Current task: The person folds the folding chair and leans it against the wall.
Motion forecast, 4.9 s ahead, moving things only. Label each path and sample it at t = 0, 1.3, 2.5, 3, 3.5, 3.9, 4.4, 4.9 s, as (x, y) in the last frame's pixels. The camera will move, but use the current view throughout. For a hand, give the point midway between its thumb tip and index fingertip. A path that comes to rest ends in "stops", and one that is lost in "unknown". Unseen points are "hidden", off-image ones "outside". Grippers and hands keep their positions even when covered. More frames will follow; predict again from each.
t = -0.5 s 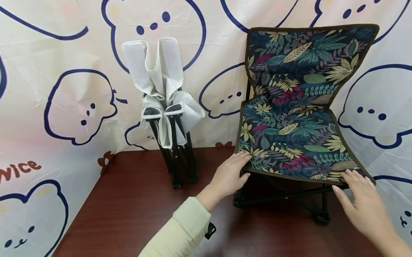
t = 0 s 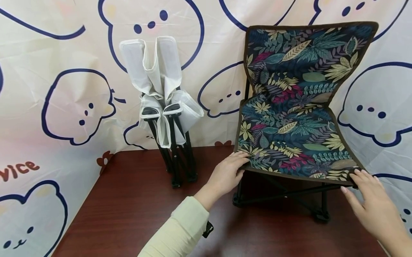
left hand: (243, 165) (238, 164) (240, 159) (242, 157) (243, 155) (246, 155) (249, 154) (251, 152)
right hand: (343, 182) (355, 177) (351, 174) (350, 171) (350, 169) (348, 167) (348, 165) (345, 162)

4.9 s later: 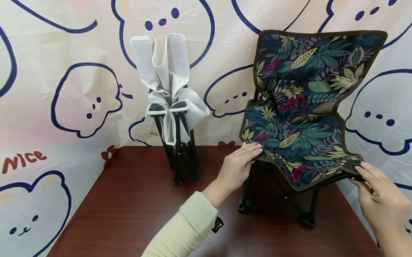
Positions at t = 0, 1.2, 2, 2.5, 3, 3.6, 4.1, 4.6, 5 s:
dark leaf-patterned folding chair: (297, 126) (295, 125) (294, 127) (293, 126) (292, 126) (292, 125) (291, 125) stops
left hand: (254, 154) (256, 150) (260, 148) (261, 145) (263, 144) (267, 142) (268, 142) (271, 141) (273, 140)
right hand: (353, 169) (341, 163) (333, 158) (327, 156) (325, 152) (319, 146) (315, 145) (310, 143) (304, 142)

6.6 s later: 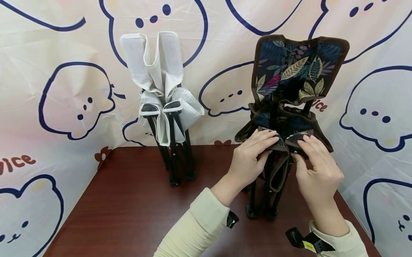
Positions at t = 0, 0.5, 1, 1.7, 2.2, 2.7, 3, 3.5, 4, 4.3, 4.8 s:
left hand: (271, 143) (269, 145) (258, 143) (246, 158) (246, 171) (248, 182) (249, 186) (247, 185) (249, 185) stops
right hand: (295, 144) (299, 145) (309, 151) (302, 171) (294, 181) (288, 190) (284, 192) (281, 192) (279, 192) (279, 188) (279, 188)

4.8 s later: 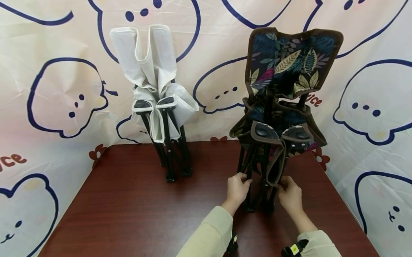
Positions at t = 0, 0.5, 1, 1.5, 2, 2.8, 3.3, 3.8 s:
dark leaf-patterned folding chair: (277, 119) (273, 116) (268, 111) (263, 107) (261, 105) (255, 99) stops
left hand: (246, 178) (244, 174) (241, 168) (238, 162) (237, 160) (235, 154) (234, 151) (232, 152)
right hand: (274, 182) (270, 178) (266, 172) (263, 166) (261, 164) (258, 155) (257, 151) (256, 157)

